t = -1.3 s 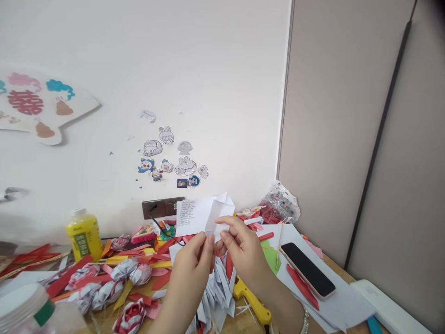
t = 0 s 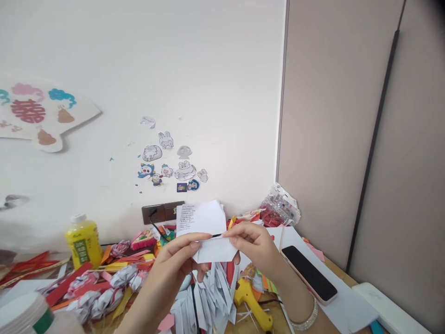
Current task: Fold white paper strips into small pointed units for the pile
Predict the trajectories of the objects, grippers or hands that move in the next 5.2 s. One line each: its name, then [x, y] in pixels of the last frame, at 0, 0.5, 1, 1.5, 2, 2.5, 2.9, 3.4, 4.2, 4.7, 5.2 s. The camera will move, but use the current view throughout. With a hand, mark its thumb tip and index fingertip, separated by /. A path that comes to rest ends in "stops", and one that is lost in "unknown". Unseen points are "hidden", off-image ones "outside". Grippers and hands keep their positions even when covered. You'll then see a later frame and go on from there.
white paper strip: [216, 250] [214, 254] [220, 255] [224, 260] [224, 265] stops
left hand: [201, 243]/[210, 237] [212, 244]/[215, 245] [215, 246]/[220, 248] [220, 249]/[223, 257] [220, 252]/[224, 263] [212, 251]/[215, 267] [210, 249]/[209, 270] [210, 248]/[207, 270] stops
right hand: [229, 238]/[221, 238] [225, 246]/[218, 241] [224, 246]/[222, 252] [226, 248]/[225, 257] [222, 252]/[227, 262] [223, 250]/[227, 263] [221, 249]/[224, 262] [227, 249]/[230, 259] [229, 247]/[231, 258] [230, 247]/[234, 258] [231, 246]/[235, 259]

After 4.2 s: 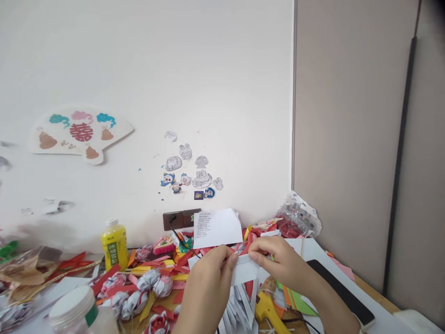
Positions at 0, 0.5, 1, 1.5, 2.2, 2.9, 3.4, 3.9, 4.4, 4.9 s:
white paper strip: [244, 269] [242, 268] [244, 269] [248, 271] [247, 273] [245, 274] [233, 249] [238, 243] [241, 242] [240, 246]
left hand: [232, 252]/[229, 273] [231, 252]/[228, 272] [233, 252]/[229, 274] [238, 257]/[238, 276] [237, 261]/[240, 280] [237, 263]/[242, 282] [227, 241]/[224, 238] [230, 242]/[230, 251] [235, 242]/[235, 251] [234, 242]/[233, 234]
right hand: [251, 252]/[254, 264] [252, 252]/[256, 264] [253, 251]/[257, 265] [252, 254]/[256, 267] [249, 256]/[252, 267] [247, 259]/[247, 269] [238, 263]/[236, 249] [251, 241]/[250, 237] [257, 238]/[250, 236] [253, 241]/[256, 249]

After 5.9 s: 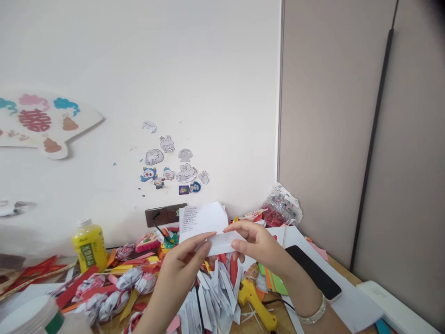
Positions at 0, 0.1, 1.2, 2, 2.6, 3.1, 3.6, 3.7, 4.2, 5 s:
white paper strip: [223, 243] [223, 243] [223, 245] [226, 252] [224, 254] [220, 250] [216, 249] [213, 250] [202, 249] [194, 262]
left hand: [212, 243]/[215, 236] [212, 243]/[215, 236] [218, 244]/[219, 244] [223, 248]/[223, 259] [218, 249]/[220, 259] [217, 249]/[219, 250] [217, 248]/[211, 240] [215, 246]/[206, 234] [203, 234]/[200, 240] [194, 235]/[192, 242]
right hand: [231, 240]/[225, 233] [231, 241]/[226, 236] [230, 241]/[224, 245] [225, 250]/[227, 259] [234, 248]/[225, 248] [227, 250]/[222, 248] [223, 255]/[218, 248] [218, 257]/[218, 260] [202, 259]/[204, 281] [191, 274]/[204, 300]

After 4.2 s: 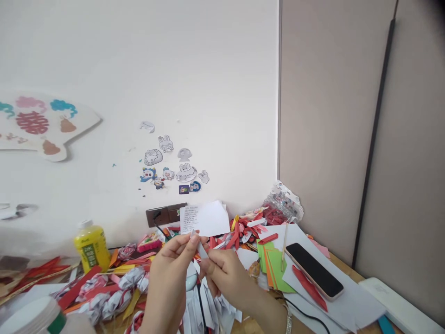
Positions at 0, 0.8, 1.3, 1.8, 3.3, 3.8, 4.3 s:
white paper strip: [201, 250] [194, 262] [192, 270] [185, 265] hidden hidden hidden
left hand: [202, 234]/[199, 240] [193, 235]/[192, 242] [191, 233]/[186, 243] [178, 233]/[174, 228] [158, 233]/[160, 233] [193, 243]/[190, 252] [190, 246]/[186, 256]
right hand: [201, 260]/[204, 281] [191, 274]/[205, 300] [189, 284]/[199, 311] [189, 285]/[207, 309] outside [207, 255]/[204, 266] [178, 312]/[182, 322]

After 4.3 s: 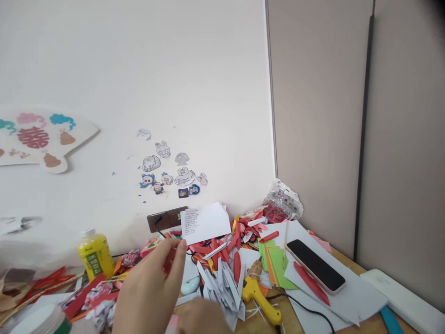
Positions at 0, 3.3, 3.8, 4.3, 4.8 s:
white paper strip: hidden [194, 281] outside outside outside
left hand: [188, 246]/[185, 256] [200, 285]/[204, 282] outside outside outside

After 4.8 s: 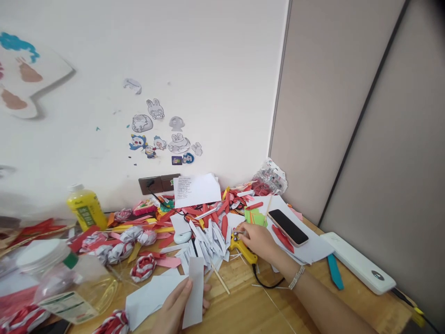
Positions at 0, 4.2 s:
white paper strip: [194, 292] [208, 323]
pair of small silver beads: [236, 236] [156, 293]
left hand: [195, 276]/[207, 283] [218, 329]/[222, 326]
right hand: [241, 235]/[239, 232] [210, 296]/[207, 303]

